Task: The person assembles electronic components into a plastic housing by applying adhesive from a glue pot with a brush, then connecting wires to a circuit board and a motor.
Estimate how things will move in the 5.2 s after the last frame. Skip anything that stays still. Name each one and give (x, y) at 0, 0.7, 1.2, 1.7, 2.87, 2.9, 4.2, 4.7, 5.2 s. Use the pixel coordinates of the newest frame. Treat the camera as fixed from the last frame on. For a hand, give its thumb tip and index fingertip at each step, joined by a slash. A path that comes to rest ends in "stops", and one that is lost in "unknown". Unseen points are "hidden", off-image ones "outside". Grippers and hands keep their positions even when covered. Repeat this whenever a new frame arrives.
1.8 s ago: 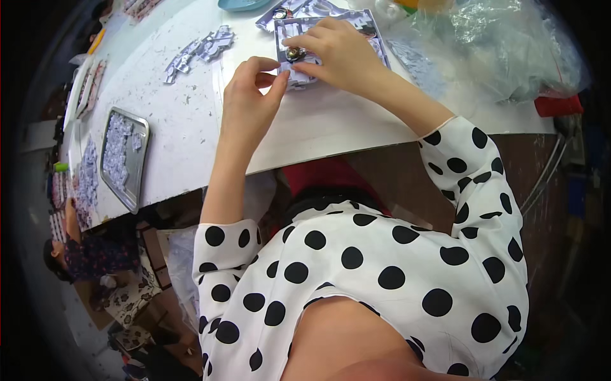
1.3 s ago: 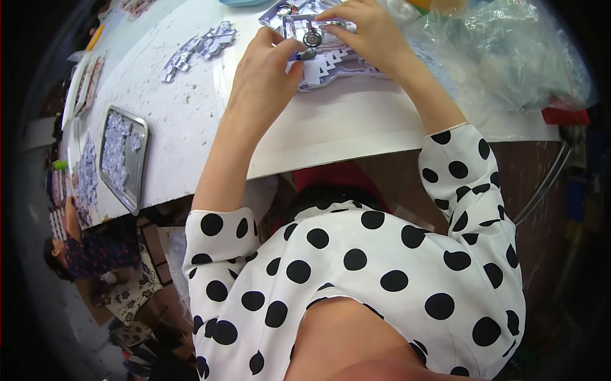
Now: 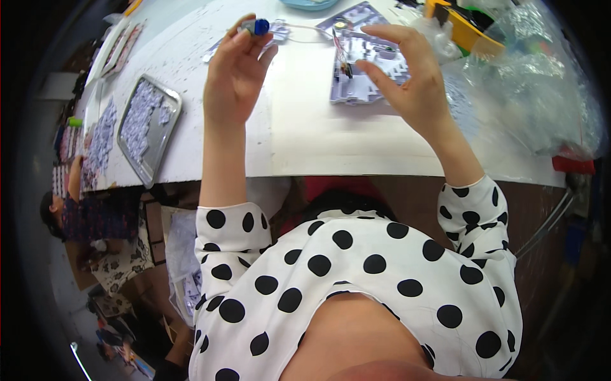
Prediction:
small motor with blue cap: (256, 27) (256, 91) (280, 105) (307, 94) (338, 93) (338, 93) (266, 108) (280, 121) (281, 126)
small lavender gearbox half with gear: hidden hidden hidden (212, 59) (220, 87) (220, 87) (247, 133) (253, 137) (253, 137)
left hand: (234, 39)/(250, 18) (242, 93)/(256, 94) (268, 104)/(276, 112) (218, 65)/(206, 57) (183, 110)/(177, 104) (159, 114)/(154, 112) (234, 138)/(237, 129) (273, 22)/(265, 12) outside
right hand: (362, 68)/(368, 31) (264, 93)/(255, 77) (294, 105)/(280, 94) (322, 100)/(311, 84) (347, 98)/(339, 83) (350, 101)/(343, 86) (279, 112)/(272, 100) (290, 127)/(288, 115) (288, 134)/(286, 121)

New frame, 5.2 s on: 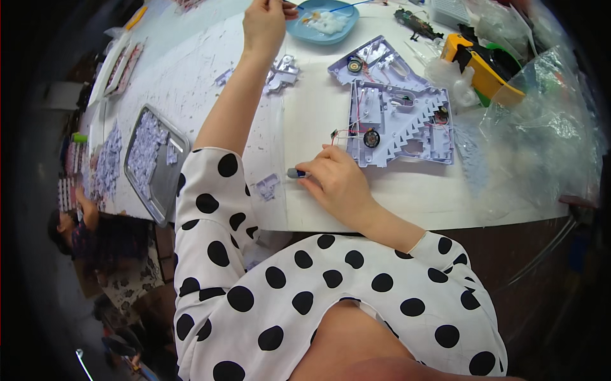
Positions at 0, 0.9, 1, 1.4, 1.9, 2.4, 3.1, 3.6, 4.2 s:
blue-handled glue brush: (296, 7) (277, 35) (279, 21) (290, 13) (288, 20) (288, 11) (292, 17) (305, 25) (290, 33)
left hand: outside (240, 39)/(254, 37) (249, 20)/(262, 20) (270, 5)/(281, 10) (278, 5)/(280, 15) (274, 2)/(279, 9) (282, 8)/(281, 13) (296, 37)/(299, 34) (277, 40)/(281, 37)
right hand: (303, 182)/(302, 169) (304, 177)/(300, 154) (293, 179)/(287, 152) (342, 39)/(338, 32) (333, 36)/(334, 39) stops

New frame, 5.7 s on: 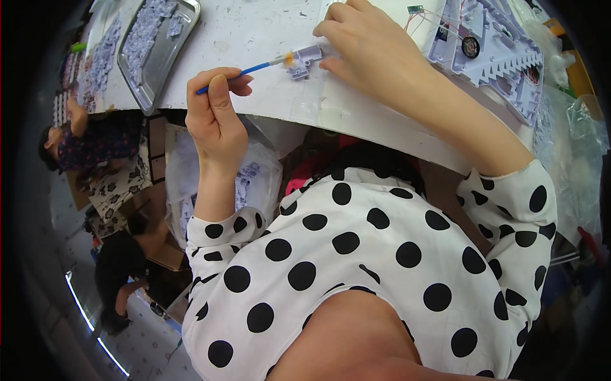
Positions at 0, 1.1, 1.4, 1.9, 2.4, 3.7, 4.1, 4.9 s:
small lavender gearbox half with gear: (304, 62) (297, 60) (295, 62) (307, 56) (315, 67) (310, 74) stops
blue-handled glue brush: (248, 71) (248, 70) (246, 72) outside hidden hidden hidden hidden
brown cardboard box: hidden (125, 221) (125, 221) (125, 221) (125, 221) (121, 276) hidden hidden
left hand: (215, 81)/(228, 72) (223, 72)/(235, 68) (221, 76)/(232, 73) (79, 56)/(111, 13) unknown
right hand: (333, 54)/(340, 45) (320, 52)/(328, 46) (319, 55)/(328, 49) (330, 52)/(333, 48) (339, 66)/(334, 50) (395, 208)/(378, 172) (403, 207)/(387, 171) (411, 187)/(394, 155)

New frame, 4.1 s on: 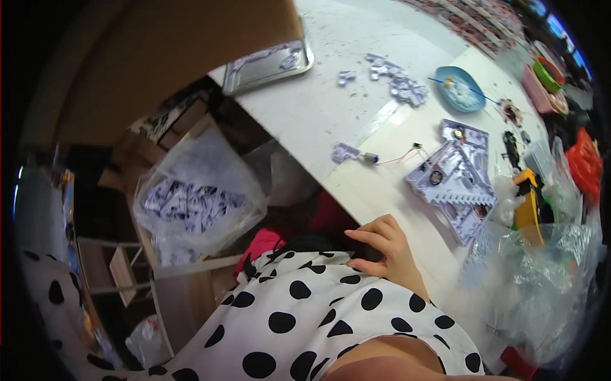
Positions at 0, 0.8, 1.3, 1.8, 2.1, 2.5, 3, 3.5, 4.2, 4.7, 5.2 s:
small motor with blue cap: (370, 158) (370, 158) (370, 158) (384, 156) (363, 155) stops
small lavender gearbox cover: (347, 77) (347, 77) (347, 77) (347, 77) (347, 77) (347, 77) (347, 77) (340, 86) (337, 122) (351, 150) (350, 150)
brown cardboard box: (153, 57) hidden hidden hidden hidden hidden hidden hidden hidden (393, 66) (393, 66)
right hand: (347, 265)/(350, 232) (360, 252)/(360, 226) (359, 193)/(363, 179) (388, 169)/(389, 153) (372, 167)/(370, 154) (368, 169)/(367, 159) (371, 170)/(367, 153) (370, 192)/(369, 179) (369, 165)/(367, 159) (369, 166)/(371, 168) (364, 167)/(366, 169)

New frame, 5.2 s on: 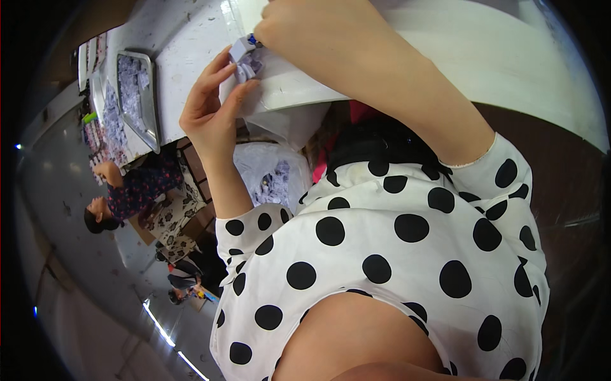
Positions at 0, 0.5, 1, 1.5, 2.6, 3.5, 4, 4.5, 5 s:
small lavender gearbox half with gear: (250, 67) (256, 62) (254, 59) (261, 46) hidden outside outside outside hidden
small lavender gearbox cover: (243, 55) (247, 45) (243, 57) (253, 43) hidden outside outside outside hidden
left hand: (248, 83)/(229, 66) (258, 76)/(246, 61) (260, 75)/(253, 60) (261, 59)/(249, 44) unknown
right hand: (275, 46)/(284, 41) (286, 38)/(292, 35) (273, 53)/(273, 44) (282, 33)/(268, 29) unknown

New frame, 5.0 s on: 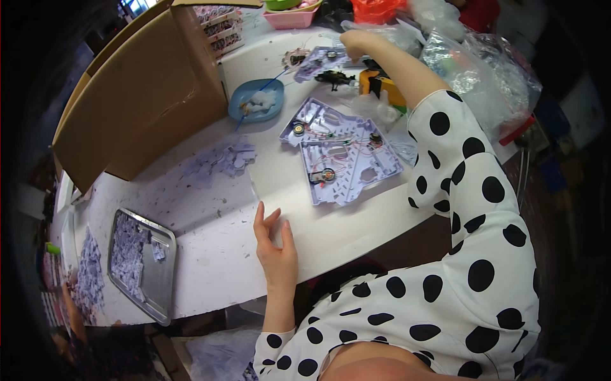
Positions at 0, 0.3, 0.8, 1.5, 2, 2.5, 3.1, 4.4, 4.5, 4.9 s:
lavender plastic toy gun housing: (325, 63) (321, 68) (330, 91) (330, 91) (330, 91) (330, 91) hidden hidden hidden hidden
lavender plastic toy gun housing: (368, 167) (368, 167) (368, 167) (380, 173) (305, 269) (263, 244) (265, 244) (262, 240) (263, 240) (257, 243)
small round black speaker: (376, 139) (376, 139) (376, 139) (376, 139) (376, 139) (376, 139) (260, 258) (253, 256) stops
left hand: (285, 224)/(260, 203) (288, 229)/(264, 209) (289, 235)/(271, 216) (315, 205)/(306, 187) (263, 248)/(268, 240) (232, 273)/(229, 260) (264, 275)/(249, 267) (260, 268)/(250, 260) (262, 272)/(252, 267) (256, 271)/(247, 265)
right hand: (354, 61)/(349, 48) (356, 72)/(349, 57) (337, 104)/(332, 87) (407, 188)/(408, 183) (339, 248)/(331, 246) (312, 239)/(294, 233) (280, 271)/(266, 260) (289, 271)/(282, 266) (288, 268)/(280, 264) (272, 239)/(265, 237)

